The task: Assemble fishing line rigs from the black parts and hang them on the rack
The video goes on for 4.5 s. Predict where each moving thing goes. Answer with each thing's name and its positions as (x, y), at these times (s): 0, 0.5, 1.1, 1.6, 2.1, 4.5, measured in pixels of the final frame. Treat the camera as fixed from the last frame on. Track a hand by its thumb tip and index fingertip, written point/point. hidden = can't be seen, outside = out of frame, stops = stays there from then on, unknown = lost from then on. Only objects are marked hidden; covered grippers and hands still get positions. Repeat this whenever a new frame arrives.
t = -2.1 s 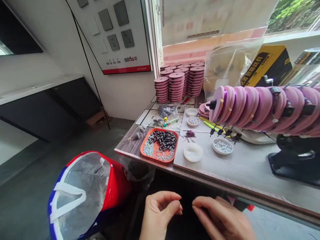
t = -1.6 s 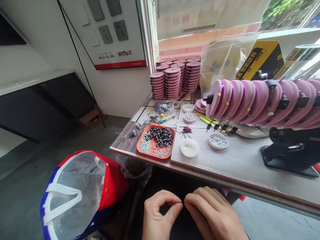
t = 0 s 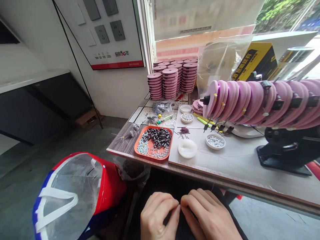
thin fishing line with small dark sleeve: (180, 204) (181, 205) (182, 202) (187, 198) (183, 200) (183, 192)
left hand: (175, 204)/(179, 207) (176, 203)/(181, 209) (177, 202)/(183, 207) (184, 207)/(185, 186) (181, 198)/(181, 207) (170, 180)/(164, 178)
right hand: (186, 200)/(186, 212) (192, 200)/(186, 199) (191, 199)/(186, 210) (195, 196)/(195, 205) (189, 197)/(186, 203) (192, 192)/(192, 199)

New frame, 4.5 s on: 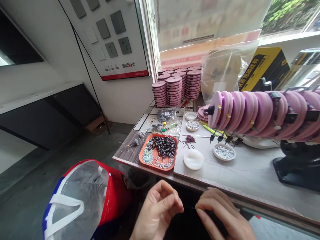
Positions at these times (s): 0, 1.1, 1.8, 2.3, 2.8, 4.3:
thin fishing line with small dark sleeve: (190, 209) (187, 217) (192, 211) (197, 185) (197, 177) (220, 180)
left hand: (176, 195)/(170, 191) (187, 214)/(173, 198) (187, 212)/(185, 204) (183, 185)/(186, 185) (200, 203)/(189, 177) (175, 192)/(189, 175)
right hand: (200, 209)/(199, 217) (194, 211)/(192, 220) (197, 208)/(196, 218) (204, 184)/(204, 194) (199, 175)/(202, 187) (233, 173)/(227, 185)

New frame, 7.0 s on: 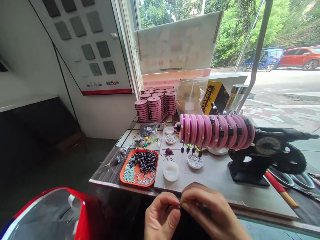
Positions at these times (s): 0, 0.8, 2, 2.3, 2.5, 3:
thin fishing line with small dark sleeve: (180, 205) (182, 200) (186, 200) (186, 199) (185, 201) (186, 205)
left hand: (178, 210)/(177, 204) (181, 199)/(180, 206) (192, 203)/(194, 214) (188, 203)/(186, 212) (186, 203)/(185, 212) (190, 209)/(187, 221)
right hand: (183, 203)/(182, 212) (185, 198)/(185, 209) (188, 199)/(193, 216) (187, 199)/(191, 214) (196, 196)/(190, 192) (186, 208)/(188, 212)

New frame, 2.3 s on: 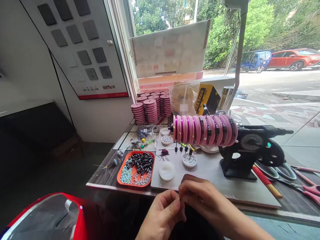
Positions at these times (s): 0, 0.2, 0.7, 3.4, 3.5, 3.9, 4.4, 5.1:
thin fishing line with small dark sleeve: (179, 195) (178, 197) (179, 201) (207, 211) (200, 205) (210, 204) (207, 198) (198, 202)
left hand: (180, 199)/(180, 208) (179, 199)/(178, 208) (182, 204)/(181, 217) (212, 214)/(211, 219) (206, 208)/(206, 212) (209, 206)/(215, 212) (210, 201)/(210, 204) (209, 203)/(211, 214)
right hand: (179, 195)/(184, 209) (188, 192)/(182, 189) (178, 202)/(181, 207) unknown

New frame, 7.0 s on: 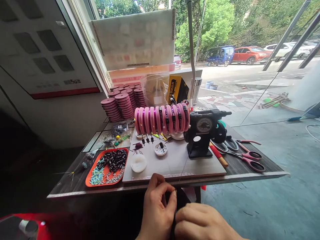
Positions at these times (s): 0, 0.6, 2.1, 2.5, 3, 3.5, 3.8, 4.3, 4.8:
thin fishing line with small dark sleeve: (176, 197) (161, 181) (156, 184) (172, 193) (171, 194) (152, 184) (166, 192) (149, 182) (165, 190)
left hand: (174, 191)/(178, 200) (162, 189)/(171, 189) (168, 193)/(174, 195) (171, 196)/(167, 195) (172, 195)/(169, 197) (162, 190)/(169, 192) (165, 193)/(164, 195) (161, 193)/(168, 194) (165, 192)/(165, 195)
right hand: (180, 231)/(181, 239) (151, 175)/(150, 179) (149, 182)/(150, 185) (176, 218)/(174, 218) (172, 221)/(171, 230) (142, 180)/(146, 184) (173, 209)/(170, 213) (137, 180)/(141, 184) (169, 215)/(168, 216)

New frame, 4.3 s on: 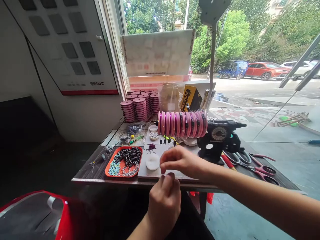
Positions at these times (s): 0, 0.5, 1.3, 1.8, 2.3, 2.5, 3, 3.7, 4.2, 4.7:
thin fishing line with small dark sleeve: (167, 173) (182, 183) (180, 183) (166, 171) (178, 181) (176, 182) (176, 181) (168, 178) (184, 190) (177, 184)
left hand: (177, 186)/(183, 188) (181, 184)/(181, 187) (178, 182)/(178, 185) (173, 185)/(180, 185) (177, 183)/(176, 185) (177, 186)/(179, 186) (177, 185)/(178, 187) (173, 184)/(179, 187) (183, 188)/(185, 194) (177, 189)/(184, 191)
right hand: (159, 169)/(162, 173) (186, 203)/(184, 206) (188, 195)/(183, 199) (158, 169)/(160, 172) (184, 198)/(181, 202) (175, 199)/(176, 208) (170, 178)/(169, 181) (159, 175)/(164, 183) (190, 193)/(188, 194) (177, 186)/(182, 198)

